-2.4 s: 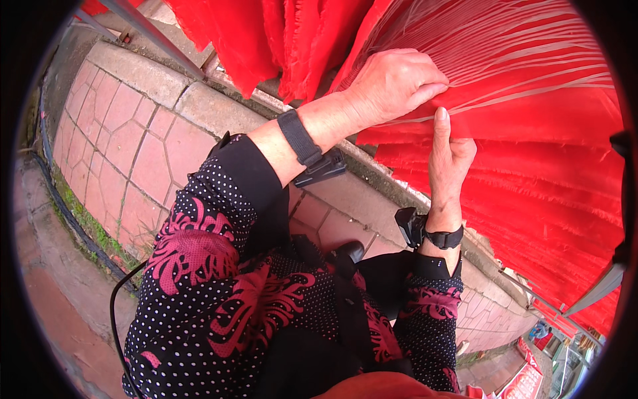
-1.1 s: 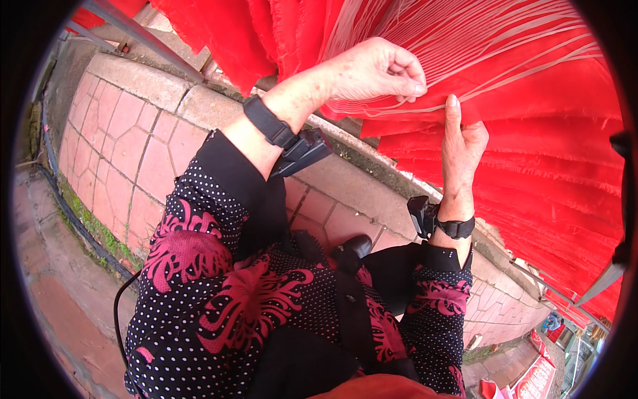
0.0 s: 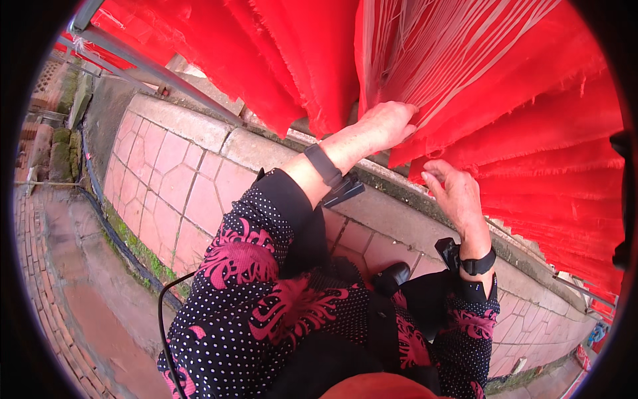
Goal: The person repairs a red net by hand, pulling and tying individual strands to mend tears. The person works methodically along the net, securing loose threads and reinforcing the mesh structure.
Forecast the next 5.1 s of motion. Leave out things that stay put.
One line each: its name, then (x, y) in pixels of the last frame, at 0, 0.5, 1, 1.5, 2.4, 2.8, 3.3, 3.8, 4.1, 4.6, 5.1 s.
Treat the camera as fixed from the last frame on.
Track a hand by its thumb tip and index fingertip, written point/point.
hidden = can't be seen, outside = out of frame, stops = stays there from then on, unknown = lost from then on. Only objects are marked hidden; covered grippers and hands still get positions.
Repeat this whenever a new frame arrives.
red net sheet with pale strands: (429, 60) (384, 65) (393, 59) (407, 56) (379, 32) (368, 27) (401, 34) (374, 33) (377, 54) (376, 61) (374, 58)
red net sheet with pale strands: (488, 110) (488, 110) (483, 125) (489, 130) (495, 97) (495, 97) (495, 97) (495, 97) (490, 88) (465, 80) (464, 68)
left hand: (415, 125)/(413, 110) (396, 103)/(385, 102) (439, 124)/(434, 113) (446, 125)/(422, 112) (402, 97)/(407, 96) (390, 67)/(403, 60) (437, 98)/(438, 74) (411, 76)/(377, 86) (439, 104)/(421, 134) (444, 88)/(442, 91) (445, 98)/(445, 97)
right hand: (427, 175)/(429, 167) (448, 184)/(454, 173) (460, 160)/(477, 143) (451, 162)/(453, 161) (431, 166)/(434, 161) (499, 154)/(512, 158) (445, 128)/(465, 108) (449, 111)/(449, 131) (443, 122)/(448, 133) (429, 121)/(432, 112) (452, 110)/(471, 86)

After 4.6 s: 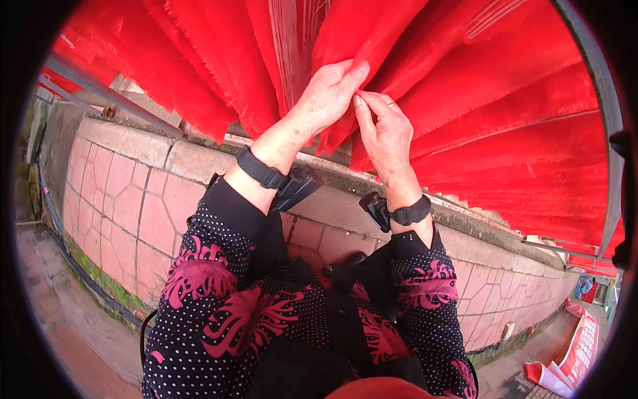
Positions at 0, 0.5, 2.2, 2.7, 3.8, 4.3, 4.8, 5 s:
red net sheet with pale strands: (299, 50) (296, 47) (327, 60) (331, 56) (314, 80) (301, 70) (308, 68) (302, 66)
red net sheet with pale strands: (384, 50) (381, 38) (474, 81) (465, 88) (416, 90) (387, 102) (395, 107) (397, 107)
left hand: (369, 66)/(369, 70) (370, 74)/(373, 76) (394, 107)/(393, 100) (396, 108)/(398, 100) (403, 118)/(399, 57) (372, 75)/(378, 73) (378, 74)/(383, 87) (374, 71)/(376, 84)
right hand: (358, 101)/(360, 92) (380, 86)/(400, 62) (429, 92)/(414, 97) (407, 98)/(393, 111) (408, 100)/(395, 100) (410, 95)/(408, 79) (407, 91)/(404, 84) (422, 92)/(410, 98)

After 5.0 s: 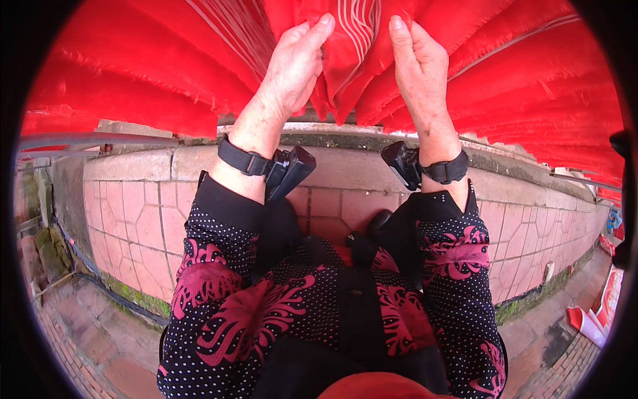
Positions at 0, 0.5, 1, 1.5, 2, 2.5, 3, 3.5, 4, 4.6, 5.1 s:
red net sheet with pale strands: (244, 40) (214, 31) (189, 34) (225, 31) (241, 9) (257, 22) (251, 33) (250, 27) (252, 17) (237, 23) (245, 15)
red net sheet with pale strands: (357, 45) (343, 46) (331, 45) (348, 40) (342, 2) (357, 23) (352, 23) (343, 24) (341, 24) (326, 31) (327, 16)
thin pale strand: hidden hidden hidden hidden hidden hidden hidden (341, 14) (359, 24) (348, 34) (345, 19)
left hand: (328, 15)/(336, 29) (267, 13)/(277, 9) (226, 11)/(241, 5) (294, 16)/(310, 15) (311, 17)/(327, 26) (318, 23)/(327, 26) (317, 26)/(325, 29) (310, 28)/(316, 27) (287, 23)/(294, 26) (276, 24)/(283, 23) (294, 28)/(299, 33)
right hand: (393, 22)/(383, 33) (430, 21)/(415, 21) (438, 21)/(424, 23) (411, 20)/(406, 25) (363, 8)/outside outside (343, 3)/outside (340, 13)/outside (370, 11)/outside (356, 23)/(351, 12) (331, 11)/outside

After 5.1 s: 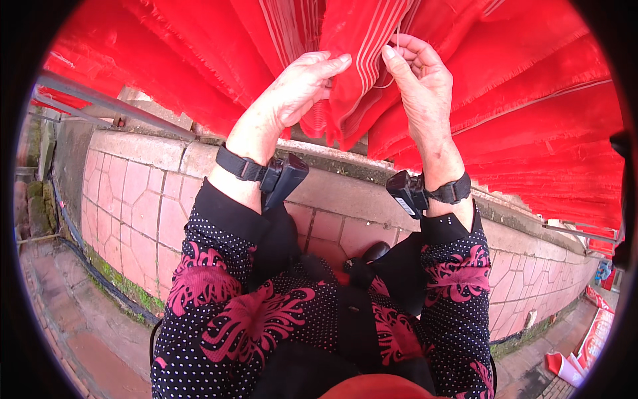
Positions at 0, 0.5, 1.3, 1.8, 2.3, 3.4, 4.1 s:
red net sheet with pale strands: (294, 30) (296, 25) (288, 1) (277, 15) (300, 19) (312, 29) (312, 29)
red net sheet with pale strands: (369, 50) (366, 47) (383, 19) (406, 28) (409, 41) (388, 43) (388, 43)
thin pale strand: (393, 60) (390, 58) (384, 65) (414, 65) hidden hidden hidden
left hand: (346, 56)/(347, 61) (345, 56)/(347, 61) (353, 53)/(341, 56) (385, 75)/(388, 88) (389, 80)/(390, 99) (393, 191)/(390, 190) (395, 196)/(393, 195)
right hand: (384, 50)/(390, 35) (392, 49)/(393, 44) (392, 62)/(390, 49) (409, 71)/(410, 59) (423, 113)/(438, 82) (404, 225)/(405, 205) (404, 222)/(405, 203)

